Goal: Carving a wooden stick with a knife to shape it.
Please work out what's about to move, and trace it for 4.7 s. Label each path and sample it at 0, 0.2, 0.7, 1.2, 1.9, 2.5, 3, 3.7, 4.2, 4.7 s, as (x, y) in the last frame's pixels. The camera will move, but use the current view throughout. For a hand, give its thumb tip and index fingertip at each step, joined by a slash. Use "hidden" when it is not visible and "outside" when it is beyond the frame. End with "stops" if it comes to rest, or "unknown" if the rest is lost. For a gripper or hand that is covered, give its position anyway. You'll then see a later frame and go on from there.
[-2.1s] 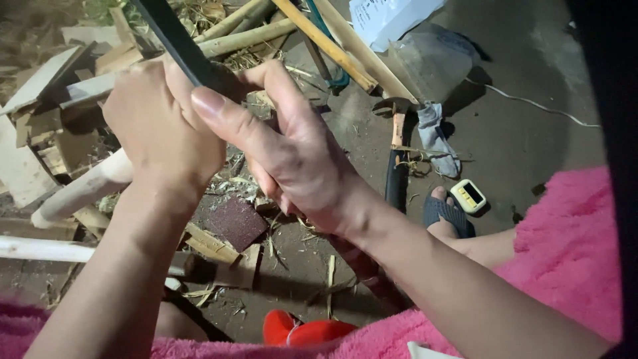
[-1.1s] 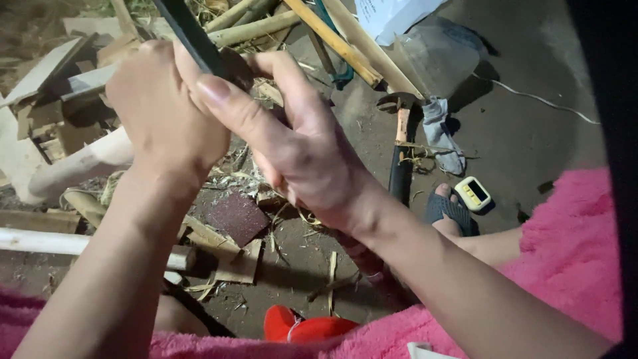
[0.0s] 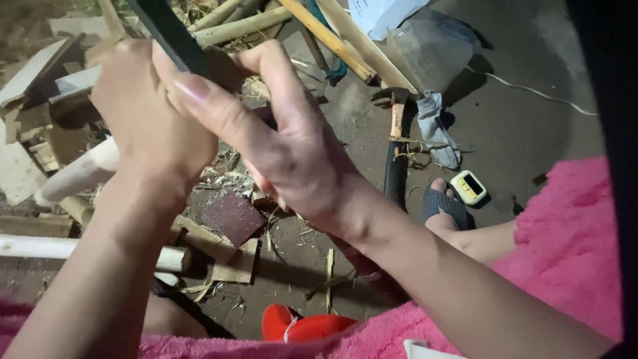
curved dark knife with brown handle: (267, 150) (287, 142) (282, 142) (289, 146) (298, 143) (294, 144) (304, 142) (300, 115) (292, 112) (313, 96)
pale peeled wooden stick: (125, 145) (148, 158) (160, 155) (164, 158) (136, 122) (132, 125) (149, 134) (163, 137) (183, 151) (172, 136)
left hand: (203, 41)/(186, 84) (207, 59)/(221, 114) (210, 67)/(221, 111) (225, 72)/(231, 132) (140, 3)/(155, 23) outside/(159, 18) outside outside/(204, 26) (220, 62)/(223, 75) (237, 85)/(234, 93)
right hand: (204, 102)/(221, 91) (231, 83)/(243, 91) (223, 91)/(257, 107) (235, 88)/(271, 106) (244, 106)/(249, 7) (234, 98)/(281, 32) (251, 85)/(292, 8) (204, 32)/outside (197, 43)/outside (224, 0)/outside

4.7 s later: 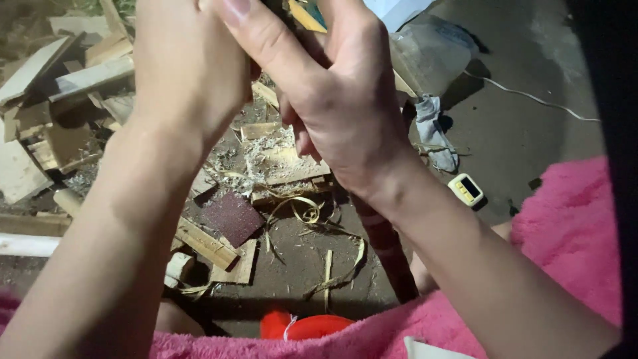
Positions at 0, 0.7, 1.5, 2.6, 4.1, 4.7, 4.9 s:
curved dark knife with brown handle: (319, 105) (292, 126) (280, 175) (277, 172) (275, 167) (270, 167) (269, 165)
pale peeled wooden stick: (174, 140) (131, 160) (119, 201) (127, 177) (123, 167) (123, 173) (138, 179)
left hand: (240, 91)/(237, 99) (238, 35)/(223, 49) (219, 95)/(221, 130) (201, 84)/(202, 126) (206, 87)/(201, 122) (182, 62)/(200, 107) (201, 56)/(217, 102)
right hand: (238, 13)/outside (208, 62)/outside (248, 133)/(239, 137) (239, 138)/(219, 123) (235, 127)/(223, 125) (227, 129)/(205, 98) (223, 129)/(202, 100)

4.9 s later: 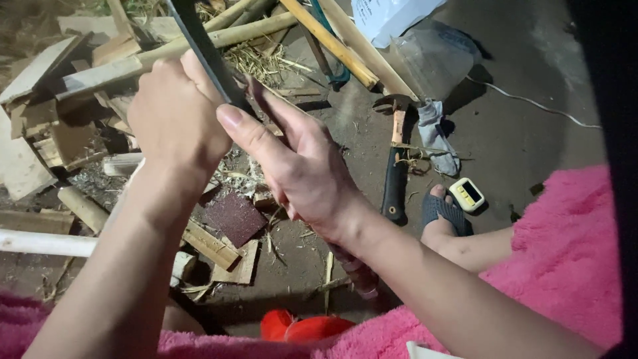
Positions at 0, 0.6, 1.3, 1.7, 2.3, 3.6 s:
pale peeled wooden stick: (145, 172) (148, 178) (110, 179) (99, 174) (123, 174) (127, 152)
left hand: (209, 49)/(223, 95) (233, 59)/(227, 99) (215, 71)/(198, 106) (196, 54)/(197, 106) (196, 55)/(218, 113) (206, 56)/(209, 108)
right hand: (233, 120)/(211, 92) (231, 126)/(239, 67) (226, 137)/(230, 77) (233, 131)/(229, 84) (239, 124)/(221, 86) (248, 116)/(213, 88)

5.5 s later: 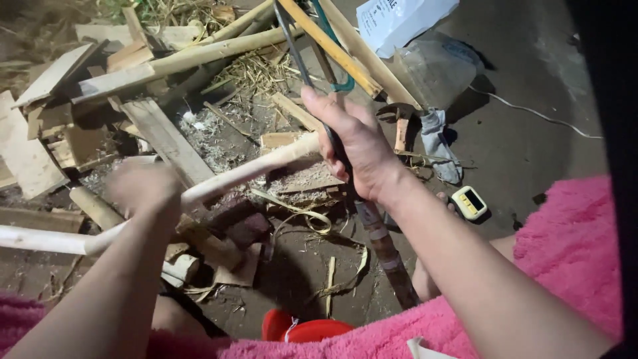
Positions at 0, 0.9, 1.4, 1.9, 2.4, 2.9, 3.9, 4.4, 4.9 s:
curved dark knife with brown handle: (341, 160) (334, 169) (334, 159) (293, 165) (284, 165) (296, 164) (261, 174) (269, 165) (270, 164)
pale peeled wooden stick: (204, 191) (166, 217) (173, 169) (140, 178) (161, 177) (128, 132) (134, 151) (140, 154) (140, 159)
left hand: (153, 182)/(142, 194) (234, 186)/(243, 182) (240, 149)/(242, 138) (205, 83)/(215, 117) (228, 65)/(236, 102) (213, 44)/(213, 76) (187, 51)/(207, 83) (181, 51)/(203, 91) (193, 61)/(213, 103)
right hand: (310, 97)/(309, 117) (303, 109)/(306, 123) (307, 102)/(297, 127) (258, 114)/(233, 117) (252, 127)/(231, 106) (266, 117)/(236, 104) (232, 144)/(221, 96) (237, 130)/(220, 93) (241, 125)/(222, 111)

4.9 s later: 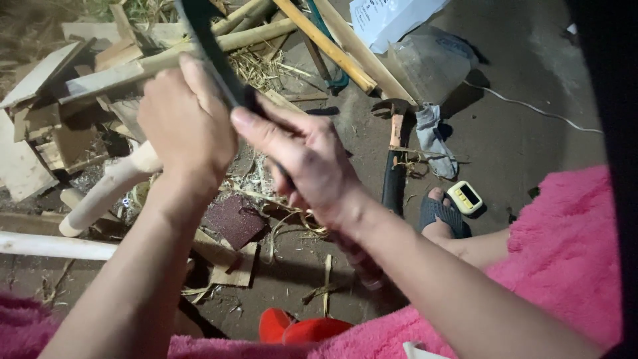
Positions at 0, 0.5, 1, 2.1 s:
curved dark knife with brown handle: (277, 162) (293, 162) (283, 163) (313, 208)
pale peeled wooden stick: (148, 158) (159, 168) (153, 160) (156, 195)
left hand: (199, 59)/(219, 101) (216, 77)/(241, 118) (207, 71)/(226, 110) (266, 193)/(263, 175)
right hand: (249, 122)/(229, 109) (256, 115)/(236, 112) (250, 121)/(232, 109) (277, 163)/(287, 152)

